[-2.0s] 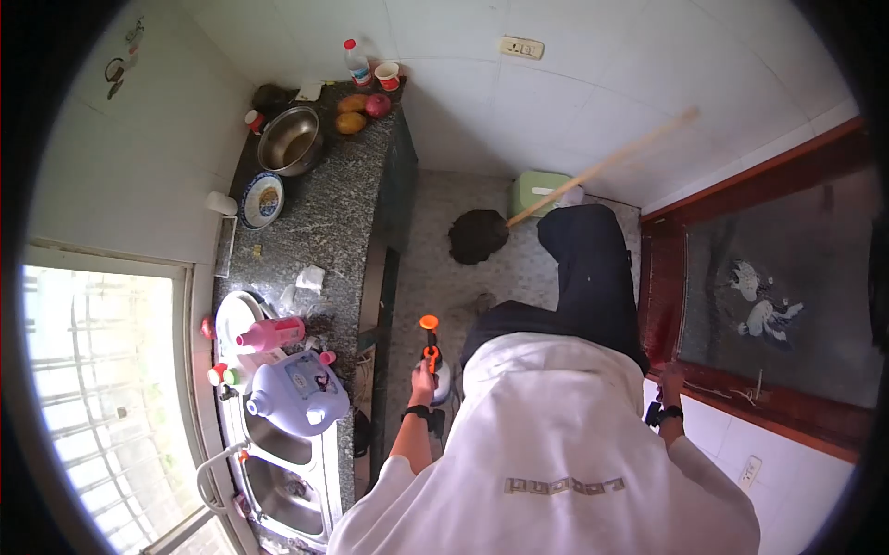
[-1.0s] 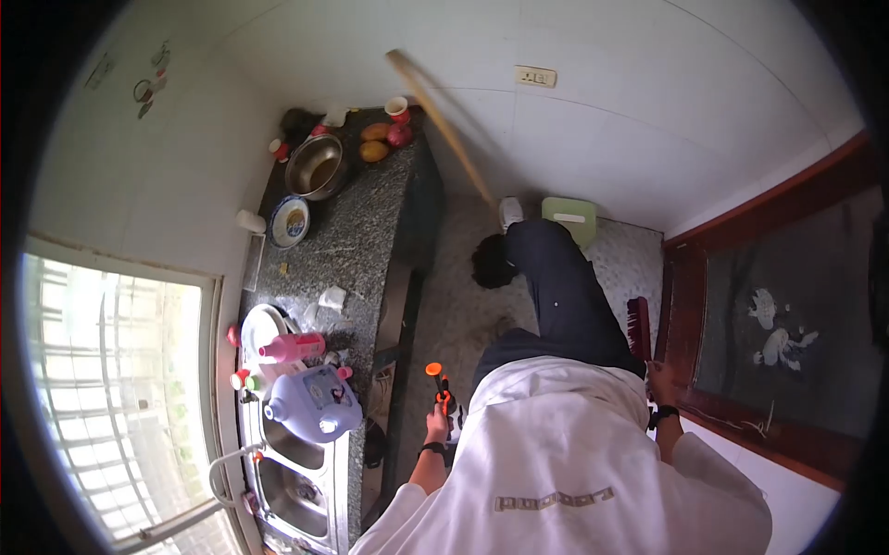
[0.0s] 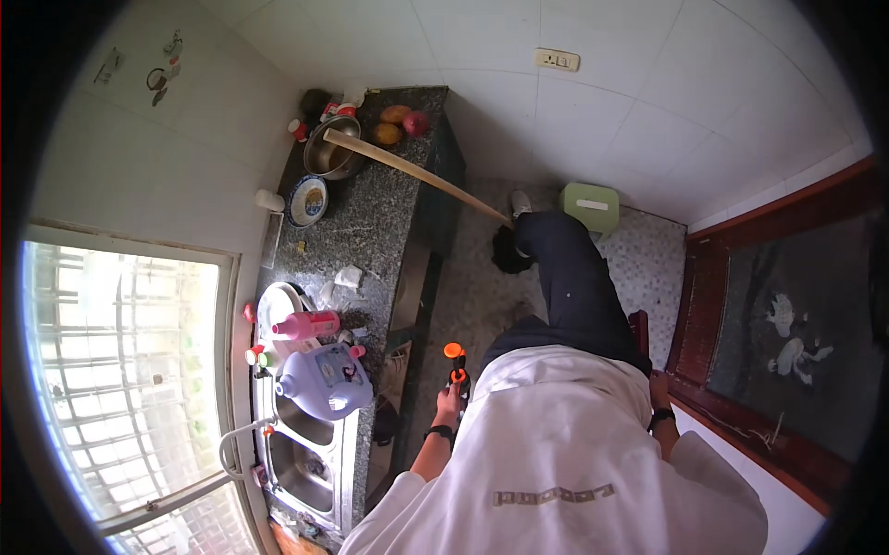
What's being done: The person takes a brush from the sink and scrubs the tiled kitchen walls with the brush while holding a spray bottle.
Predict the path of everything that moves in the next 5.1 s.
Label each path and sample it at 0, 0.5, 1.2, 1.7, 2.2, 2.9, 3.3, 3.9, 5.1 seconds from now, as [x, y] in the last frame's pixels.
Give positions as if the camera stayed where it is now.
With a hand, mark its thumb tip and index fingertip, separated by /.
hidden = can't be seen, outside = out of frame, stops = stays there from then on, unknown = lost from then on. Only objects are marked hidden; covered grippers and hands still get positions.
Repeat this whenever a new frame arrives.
white pump spray bottle with orange top: [458, 382] [460, 381] [482, 339] [526, 289] [521, 266] [493, 280] [508, 278] [518, 280] [514, 285]
red hand brush: [639, 334] [654, 364] [678, 374] [694, 278] [496, 60] [522, 135] [480, 135] [526, 145] [615, 148]
left hand: [455, 374]/[459, 388] [461, 370]/[462, 384] [480, 325]/[480, 338] [505, 279]/[518, 291] [515, 271]/[526, 275] [496, 283]/[505, 289] [508, 281]/[516, 286] [522, 279]/[527, 286] [514, 289]/[520, 295]
right hand: [647, 364]/[646, 367] [657, 387]/[654, 395] [674, 386]/[669, 396] [706, 310]/[709, 295] [561, 88]/[536, 73] [556, 127]/[544, 125] [516, 124]/[501, 121] [556, 127]/[540, 130] [643, 130]/[632, 128]

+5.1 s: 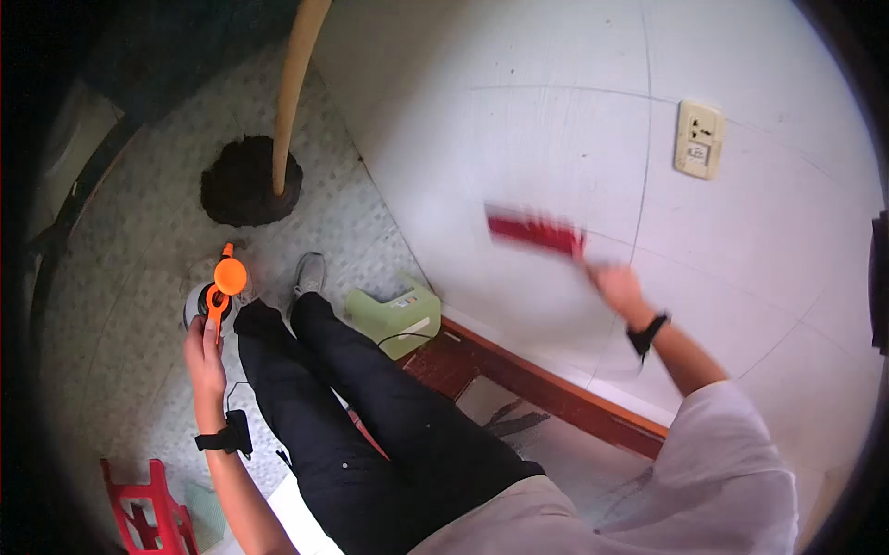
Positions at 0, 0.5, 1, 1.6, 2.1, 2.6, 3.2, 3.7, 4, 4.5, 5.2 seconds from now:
white pump spray bottle with orange top: [211, 300] [223, 301] [248, 340] [327, 440] [291, 408] [173, 297] [207, 282] [222, 291] [219, 294] [219, 293] [246, 250]
red hand brush: [538, 233] [605, 144] [807, 263] [827, 255] [767, 66] outside outside outside [466, 44] [462, 162] [430, 183]
left hand: [208, 314]/[214, 327] [223, 312]/[224, 330] [251, 342]/[243, 359] [322, 446]/[316, 455] [295, 420]/[291, 432] [208, 317]/[185, 326] [222, 295]/[217, 303] [236, 302]/[231, 312] [233, 301]/[228, 313] [232, 300]/[229, 312] [252, 266]/[246, 272]
right hand: [601, 269]/[590, 249] [655, 243]/[656, 209] [754, 329]/[773, 317] [778, 319]/[802, 315] [756, 175]/[777, 147] [691, 22]/outside [519, 14]/outside outside [541, 39]/[507, 23] [513, 163]/[512, 157] [467, 181]/[470, 180]

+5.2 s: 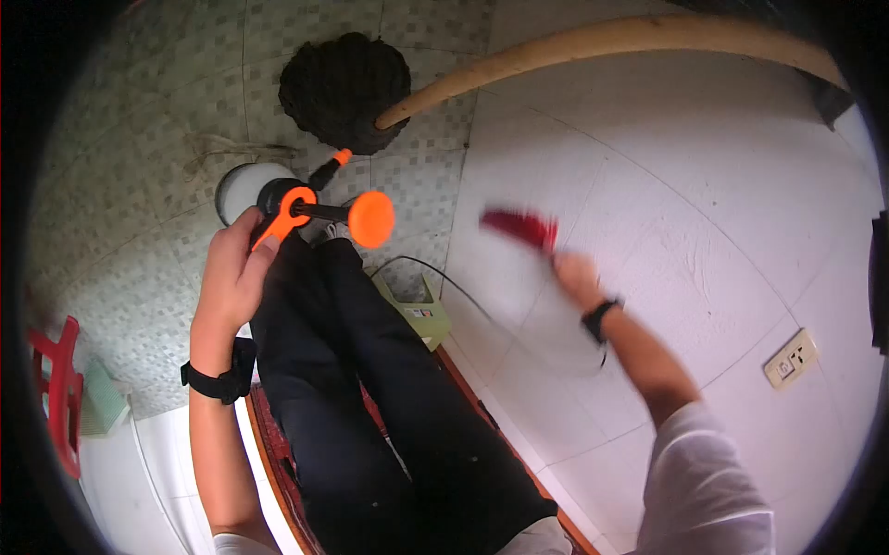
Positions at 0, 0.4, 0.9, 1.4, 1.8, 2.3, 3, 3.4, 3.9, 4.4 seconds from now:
white pump spray bottle with orange top: [275, 203] [289, 197] [273, 203] [281, 203] [300, 203] [295, 203] [301, 207] [319, 218] [412, 285] [485, 470]
red hand brush: [521, 229] [543, 81] [495, 243] [510, 246] [585, 66] [569, 198] [695, 78] [570, 324] [739, 264] [612, 449]
left hand: [272, 235]/[259, 234] [285, 236]/[269, 229] [280, 231]/[261, 231] [286, 233]/[264, 237] [310, 234]/[284, 229] [304, 226]/[278, 234] [306, 226]/[292, 232] [332, 238]/[302, 250] [424, 310]/[379, 304] [491, 488]/[454, 489]
right hand: [560, 255]/[562, 254] [577, 115]/[575, 109] [534, 253]/[532, 247] [545, 260]/[546, 260] [602, 115]/[601, 108] [613, 232]/[606, 209] [712, 171]/[715, 131] [594, 338]/[592, 331] [707, 331]/[726, 314] [588, 480]/[604, 475]

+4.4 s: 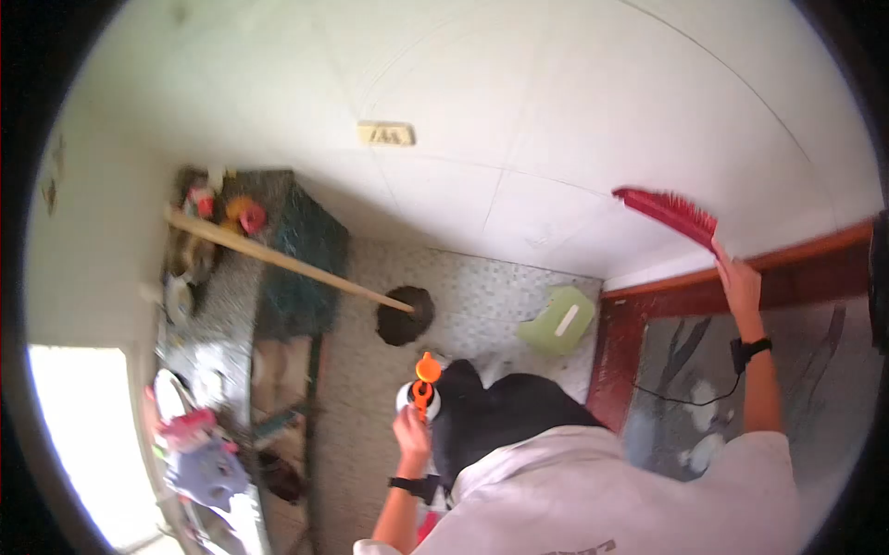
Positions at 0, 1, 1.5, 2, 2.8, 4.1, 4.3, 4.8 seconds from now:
white pump spray bottle with orange top: [421, 395] [368, 332] [421, 347] [594, 320] [671, 315] [599, 303] [575, 297] [459, 297]
red hand brush: [671, 215] [683, 205] [577, 238] [599, 386] [614, 373] [586, 361] [599, 341] [676, 235]
left hand: [408, 401]/[418, 412] [345, 323]/[349, 343] [405, 338]/[398, 347] [588, 315]/[585, 320] [667, 308]/[667, 311] [600, 296]/[599, 300] [571, 291]/[565, 297] [451, 276]/[444, 292]
right hand: [719, 260]/[715, 235] [633, 265]/[651, 261] [537, 271]/[541, 263] [584, 417]/[578, 407] [600, 404]/[594, 396] [570, 384]/[567, 379] [582, 365]/[583, 361] [631, 253]/[633, 247]

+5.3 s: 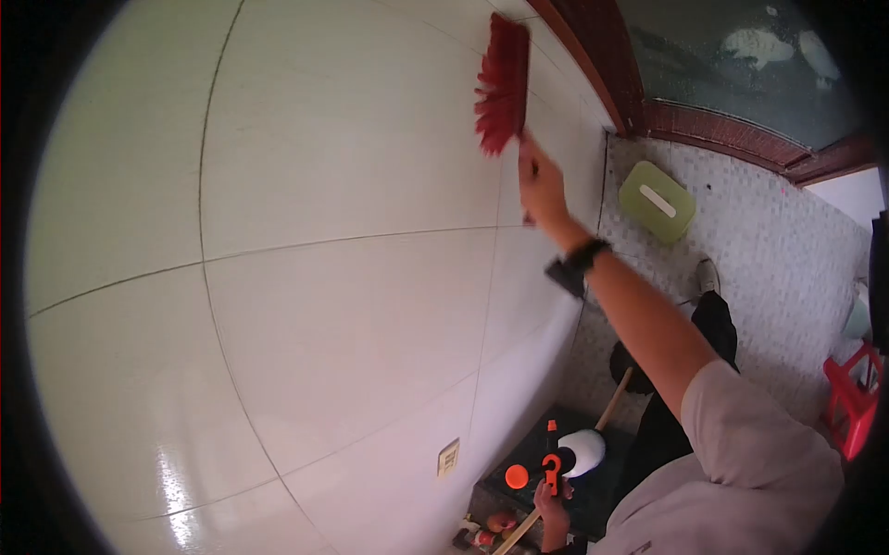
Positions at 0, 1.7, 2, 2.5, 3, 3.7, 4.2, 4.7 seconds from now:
white pump spray bottle with orange top: [567, 458] [580, 433] [585, 439] [592, 449] [651, 448] [661, 497] [657, 518] [667, 526]
red hand brush: [504, 86] [533, 196] [569, 202] [625, 213] [649, 223] [684, 240] [688, 255] [706, 265]
left hand: [542, 478]/[560, 475] [548, 457]/[568, 454] unknown
right hand: [522, 173]/[519, 151] [551, 274]/[555, 249] unknown

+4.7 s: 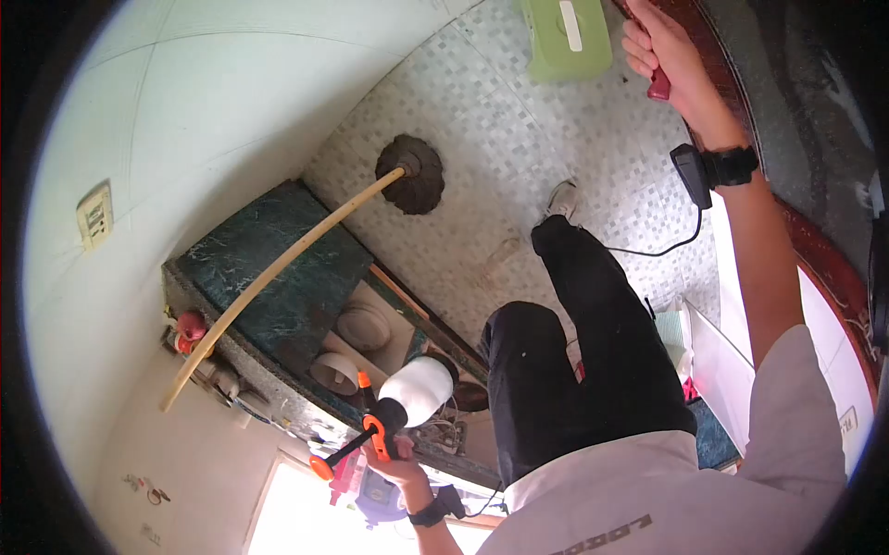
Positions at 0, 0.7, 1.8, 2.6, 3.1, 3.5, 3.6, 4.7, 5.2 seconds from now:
white pump spray bottle with orange top: [403, 402] [380, 365] [341, 311] hidden hidden hidden [364, 157] [394, 128] [438, 67]
red hand brush: [657, 80] outside outside hidden hidden hidden outside outside outside
left hand: [355, 443]/[387, 438] [344, 406]/[374, 406] [292, 351]/[324, 345] unknown
right hand: outside outside [312, 33]/outside unknown

